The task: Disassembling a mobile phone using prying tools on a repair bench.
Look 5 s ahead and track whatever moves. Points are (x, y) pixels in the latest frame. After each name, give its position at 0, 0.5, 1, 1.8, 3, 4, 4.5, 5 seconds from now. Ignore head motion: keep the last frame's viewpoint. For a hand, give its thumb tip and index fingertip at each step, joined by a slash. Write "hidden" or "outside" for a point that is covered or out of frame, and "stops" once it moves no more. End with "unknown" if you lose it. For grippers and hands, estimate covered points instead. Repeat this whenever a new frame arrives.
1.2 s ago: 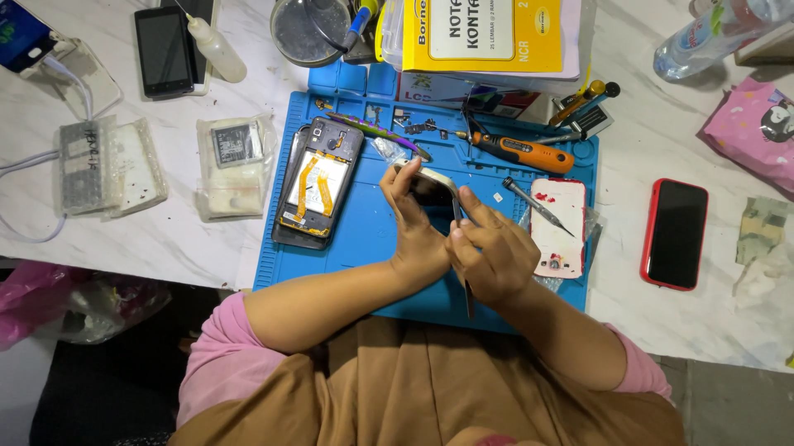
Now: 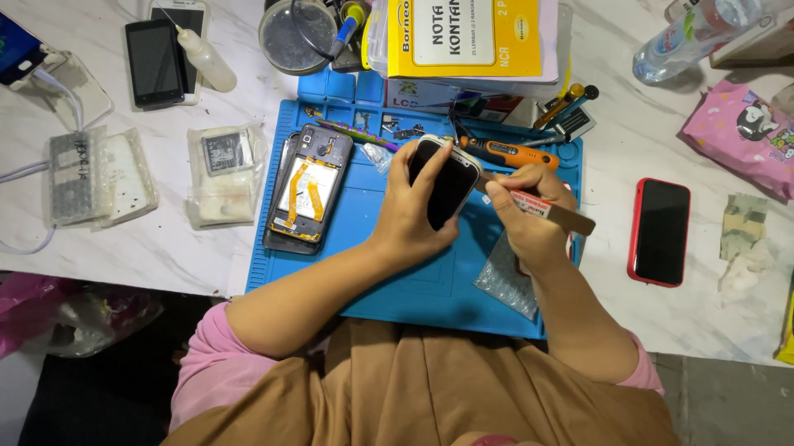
white smartphone without back cover: (444, 182) (445, 192) (453, 185) (452, 183) (449, 224) (436, 187) stops
flat metal prying tool: (541, 208) (522, 238) (548, 205) (527, 254) hidden (521, 236) (503, 242) (515, 223)
left hand: (449, 215)/(447, 142) (464, 220)/(414, 139) (451, 220)/(432, 147) (457, 206)/(415, 135) (452, 271)/(405, 204) (463, 212)/(421, 146) stops
right hand: (490, 181)/(507, 185) (487, 191)/(494, 203) (492, 188)/(508, 193) (477, 202)/(489, 206) (433, 304)/(434, 309) (479, 218)/(489, 218) (471, 211)/(479, 213) (474, 207)/(482, 207)

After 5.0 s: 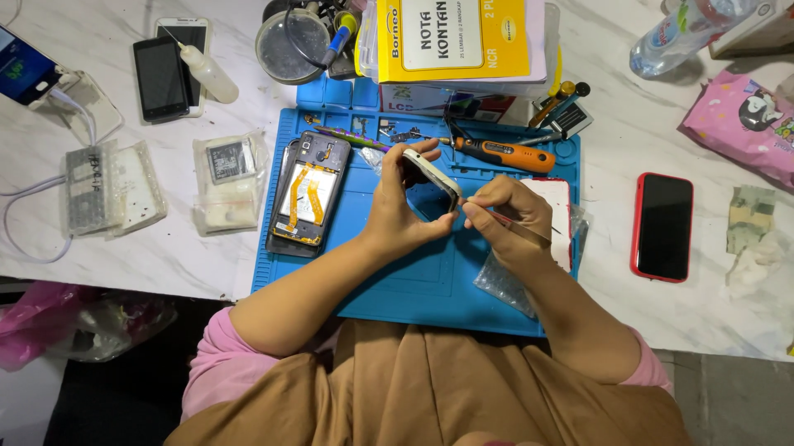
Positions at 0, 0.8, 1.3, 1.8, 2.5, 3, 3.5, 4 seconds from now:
white smartphone without back cover: (431, 183) (405, 179) (406, 185) (405, 185) (409, 177) (417, 169) stops
flat metal prying tool: (506, 221) (458, 243) (470, 234) (484, 213) (443, 244) (454, 224) (460, 219) (470, 200)
left hand: (458, 212)/(416, 148) (429, 199)/(425, 162) (429, 192)/(432, 184) (427, 187)/(432, 182) (388, 153)/(396, 148) (434, 180)/(403, 123) (433, 184)/(400, 128) (432, 183)/(402, 130)
right hand: (465, 206)/(473, 206) (433, 213)/(435, 212) (435, 212)/(440, 212) (443, 203)/(448, 202) (427, 203)/(427, 216) (436, 203)/(439, 201) (440, 200)/(451, 197) (444, 192)/(463, 197)

